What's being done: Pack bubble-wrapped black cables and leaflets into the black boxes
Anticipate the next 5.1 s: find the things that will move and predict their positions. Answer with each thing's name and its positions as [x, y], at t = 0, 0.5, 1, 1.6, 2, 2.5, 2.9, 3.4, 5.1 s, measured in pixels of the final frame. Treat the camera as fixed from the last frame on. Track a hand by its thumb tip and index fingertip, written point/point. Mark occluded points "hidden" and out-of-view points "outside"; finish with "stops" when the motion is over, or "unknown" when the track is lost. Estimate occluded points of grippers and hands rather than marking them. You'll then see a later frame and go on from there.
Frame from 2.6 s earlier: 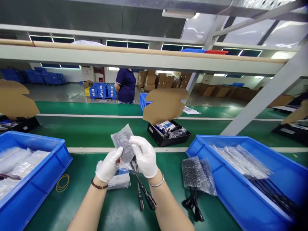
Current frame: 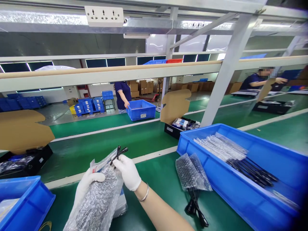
bubble-wrapped black cable: [100, 199] [99, 200] [95, 179] [125, 154] [107, 156] [130, 140] [138, 134] [129, 137] hidden
bagged leaflet: [102, 164] [107, 162] [107, 164] [101, 160] [78, 163] [66, 146] [78, 145] stops
black box with brown lid: [23, 163] [23, 163] [23, 163] [23, 163] [23, 163] [23, 163] [71, 152] [78, 156] hidden
left hand: [104, 174]/[107, 160] [108, 172]/[109, 163] [98, 169]/[105, 169] [93, 167]/[89, 164] [77, 166]/[78, 165] [62, 147]/[65, 149] [86, 155]/[81, 158] [76, 147]/[75, 144] unknown
right hand: [113, 159]/[113, 163] [113, 162]/[110, 163] [101, 182]/[98, 165] [116, 161]/[114, 155] [122, 153]/[120, 150] [135, 142]/[130, 142] [145, 137]/[136, 142] [148, 136]/[137, 139] unknown

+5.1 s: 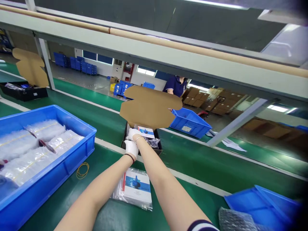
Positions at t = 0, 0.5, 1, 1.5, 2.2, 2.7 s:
black box with brown lid: hidden [153, 144] [161, 147] stops
bubble-wrapped black cable: [235, 221] [235, 221] [235, 221] outside [169, 193] [173, 190]
bagged leaflet: [136, 185] [136, 185] [147, 186] [154, 167] [159, 200] [160, 201]

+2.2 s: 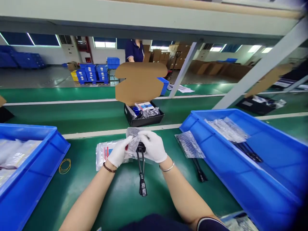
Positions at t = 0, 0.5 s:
left hand: [134, 136]/[139, 137] [135, 141]/[135, 144]

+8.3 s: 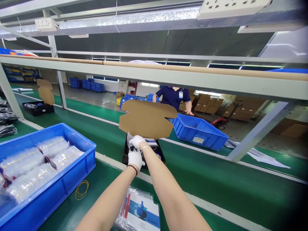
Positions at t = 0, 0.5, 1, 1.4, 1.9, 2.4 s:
black box with brown lid: [144, 153] [152, 156] [162, 160] [195, 178] stops
bagged leaflet: [141, 210] [141, 210] [138, 211] [161, 205] [161, 196] outside

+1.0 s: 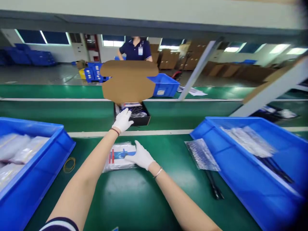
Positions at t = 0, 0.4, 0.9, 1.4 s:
black box with brown lid: [132, 115] [153, 116] stops
bubble-wrapped black cable: [204, 158] [204, 158] [203, 153] [146, 151]
bagged leaflet: [122, 155] [134, 143] [133, 138] [140, 159]
left hand: [132, 122]/[131, 112] [135, 142]/[135, 138] [127, 146]/[130, 138] [145, 146]/[149, 146]
right hand: [127, 156]/[135, 142] [145, 138]/[141, 139] [204, 163]/[199, 155] [147, 152]/[143, 148]

